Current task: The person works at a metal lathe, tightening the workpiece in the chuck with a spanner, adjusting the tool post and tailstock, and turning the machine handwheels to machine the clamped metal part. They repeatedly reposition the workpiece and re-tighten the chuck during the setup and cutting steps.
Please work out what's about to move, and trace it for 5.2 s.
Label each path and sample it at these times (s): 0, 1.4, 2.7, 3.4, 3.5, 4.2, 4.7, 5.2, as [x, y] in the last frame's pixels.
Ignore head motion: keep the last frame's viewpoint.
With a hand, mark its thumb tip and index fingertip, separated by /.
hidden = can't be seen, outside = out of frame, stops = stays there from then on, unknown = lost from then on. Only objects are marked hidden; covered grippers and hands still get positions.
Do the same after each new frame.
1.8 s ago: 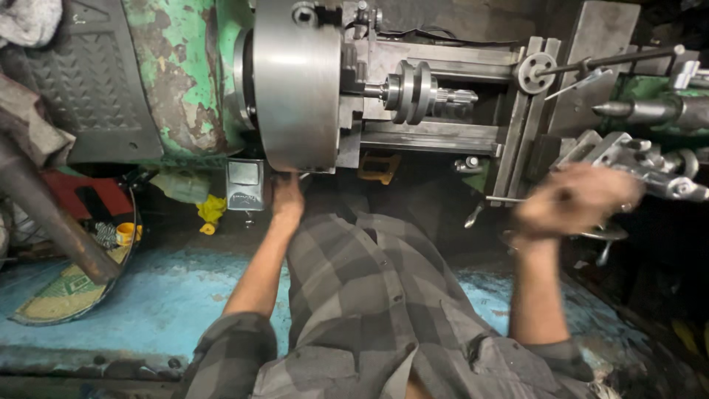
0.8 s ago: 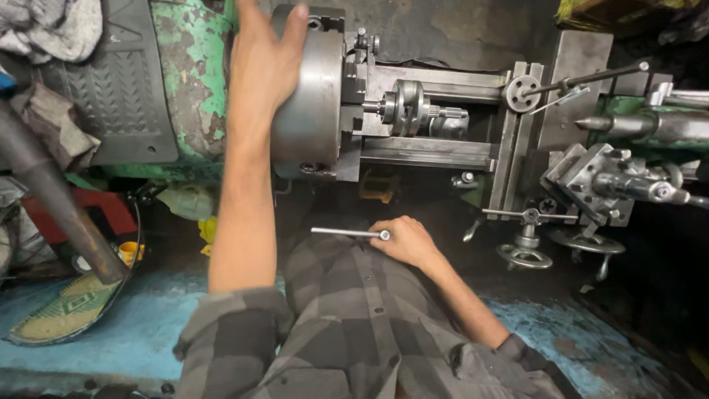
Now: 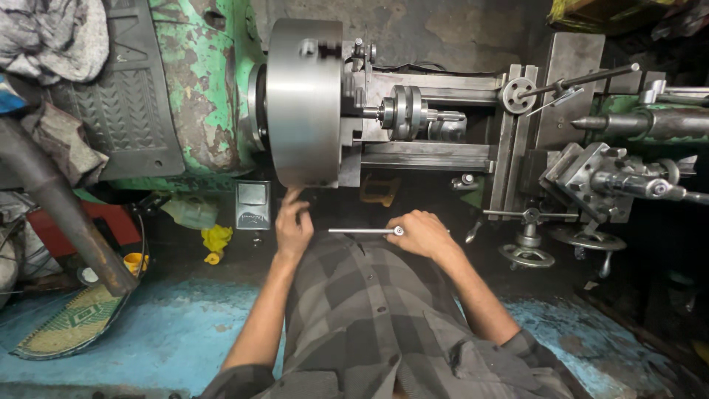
steel T-handle chuck key: [393, 231] [314, 139] [287, 36] [316, 57] [292, 43] [252, 95] [277, 240] [235, 91]
round steel lathe chuck: [310, 103] [315, 109] [315, 109] [315, 109] [315, 109] [315, 109] [295, 104] [303, 163]
left hand: [303, 208]/[302, 204] [299, 165]/[277, 157] [296, 87]/[262, 26] outside outside [243, 10]/[252, 17] [272, 256]/[280, 270] [215, 53]/[248, 113]
right hand: [392, 239]/[388, 231] [318, 158]/[320, 132] [397, 16]/outside [689, 91]/[688, 88] [706, 93]/[705, 87] [625, 114]/[628, 114] [636, 127]/[635, 122] [483, 166]/[478, 164]

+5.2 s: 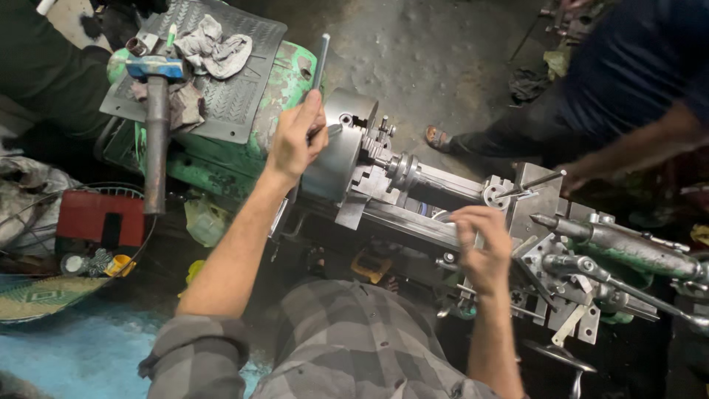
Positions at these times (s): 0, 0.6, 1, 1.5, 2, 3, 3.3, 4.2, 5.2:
steel T-handle chuck key: [311, 116] [329, 136] [326, 153] [331, 163] [312, 225] [310, 257] [308, 292] [360, 286] [364, 295]
round steel lathe chuck: [339, 147] [320, 149] [320, 149] [339, 127] [342, 134] [347, 160] stops
left hand: [311, 93]/[312, 133] [353, 133]/[337, 118] [322, 201]/[314, 162] [279, 159]/[304, 146] [233, 226]/[237, 222] [238, 221]/[265, 238] [273, 231]/[258, 219] [316, 193]/[311, 165] [335, 125]/[327, 101]
right hand: [459, 221]/[455, 221] [367, 162]/[363, 136] [344, 153]/[317, 112] [341, 179]/[369, 166] [365, 257]/[301, 220] [325, 287]/[303, 261] [317, 307]/[305, 290] [362, 295]/[356, 283] [366, 303]/[361, 290]

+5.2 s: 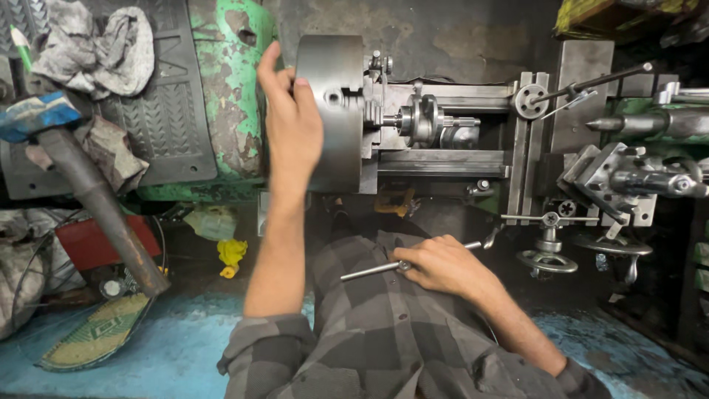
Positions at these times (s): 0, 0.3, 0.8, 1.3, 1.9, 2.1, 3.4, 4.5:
steel T-handle chuck key: [401, 265] [408, 264] [420, 259] [419, 263] [423, 261] [424, 262] [450, 222] [348, 82]
round steel lathe chuck: [332, 114] [331, 113] [329, 114] [331, 112] [331, 113] [332, 114] [333, 98] [338, 107]
left hand: [303, 86]/[279, 52] [316, 176]/[305, 178] [320, 193]/[307, 190] [314, 78]/[251, 55] [324, 192]/[320, 191] [311, 196]/[296, 189] [315, 100]/[292, 88] [312, 173]/[307, 152]
right hand: [406, 273]/[396, 259] [416, 272]/[404, 258] [428, 266]/[413, 255] [425, 271]/[413, 256] [430, 271]/[414, 255] [432, 270]/[417, 256] [438, 233]/[441, 215] [334, 102]/[350, 80]

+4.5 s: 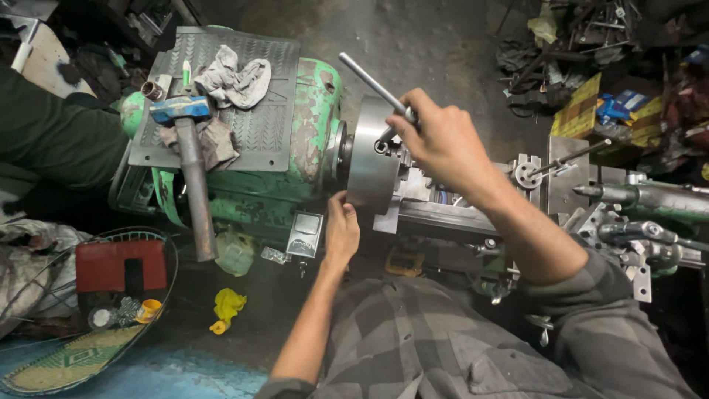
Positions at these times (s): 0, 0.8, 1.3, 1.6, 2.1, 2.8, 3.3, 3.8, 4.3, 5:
steel T-handle chuck key: [403, 114] [384, 107] [381, 118] [392, 106] [379, 107] [376, 116] [367, 113] [369, 268] [370, 173] [385, 127]
round steel lathe chuck: [377, 157] [369, 166] [369, 166] [369, 166] [369, 166] [369, 166] [369, 166] [372, 153] [391, 150] [396, 156]
left hand: [349, 203]/[345, 190] [389, 128]/[394, 108] [391, 121]/[393, 105] [402, 114]/[384, 96] [405, 107]/[411, 90] [370, 131]/[384, 109] [379, 127]/[355, 115] [375, 255]/[369, 228] [391, 152]/[361, 176] [400, 116]/[379, 117]
right hand: [393, 124]/[404, 114] [354, 210]/[378, 128] [368, 165]/[409, 87] [493, 117]/[509, 84] [660, 186]/[661, 180] [642, 185]/[646, 187] [633, 180]/[636, 182] [639, 181]/[644, 187] [665, 183]/[672, 174] [556, 147]/[559, 142]

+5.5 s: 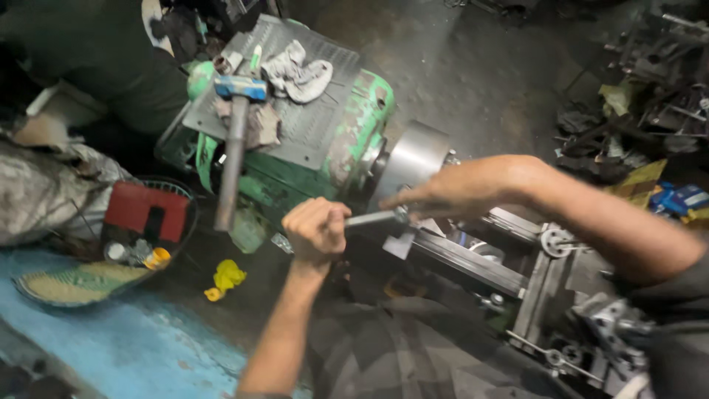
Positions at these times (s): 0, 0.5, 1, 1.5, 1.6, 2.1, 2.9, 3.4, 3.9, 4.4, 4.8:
steel T-handle chuck key: [399, 214] [384, 248] [385, 278] [366, 281] [358, 306] [396, 319] [401, 323] [410, 319] [416, 329] [423, 325] [431, 324]
round steel lathe chuck: [412, 172] [413, 172] [412, 178] [412, 178] [412, 178] [412, 178] [412, 178] [412, 178] [400, 183] [403, 181] [403, 178]
left hand: [341, 206]/[347, 209] [297, 232]/[315, 228] [333, 245]/[341, 244] [306, 209]/[323, 229] [292, 194]/[313, 223] [324, 238]/[309, 226] [323, 255]/[301, 230] [368, 226]/[365, 200] [412, 127]/[406, 119] [414, 130]/[404, 123] [375, 212]/[362, 188]
right hand: [432, 223]/[390, 206] [430, 289]/[389, 258] [399, 325]/[388, 303] [371, 314]/[359, 298] [367, 317]/[355, 302] [392, 328]/[394, 313] [391, 322]/[401, 318] [398, 319]/[406, 312] [402, 325]/[413, 323] [411, 323]/[421, 320] [418, 320]/[427, 317]

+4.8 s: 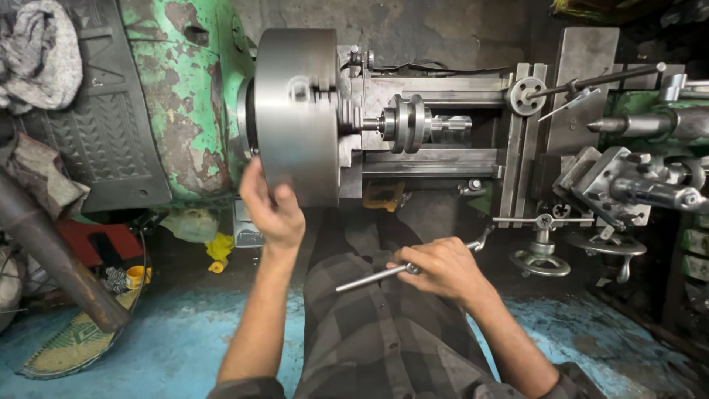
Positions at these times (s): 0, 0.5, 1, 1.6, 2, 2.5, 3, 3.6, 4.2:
steel T-handle chuck key: [409, 267] [413, 263] [414, 264] [416, 254] [410, 256] [417, 251] [394, 110] [280, 35] [264, 35]
round steel lathe chuck: [300, 116] [301, 117] [303, 116] [300, 112] [304, 117] [304, 121] [308, 106] [301, 152] [301, 152]
left hand: [286, 185]/[254, 158] [279, 203]/[252, 180] [266, 80]/[226, 47] [278, 194]/[266, 187] [311, 207]/[306, 196] [278, 188]/[259, 184] [286, 183]/[290, 169] [221, 208]/[205, 211] [286, 39]/[244, 26]
right hand: [394, 269]/[402, 260] [403, 269]/[405, 257] [402, 268]/[406, 258] [400, 257]/[409, 248] [400, 262]/[405, 250] [409, 258]/[409, 245] [372, 132]/[384, 99] [268, 77]/[283, 32] outside

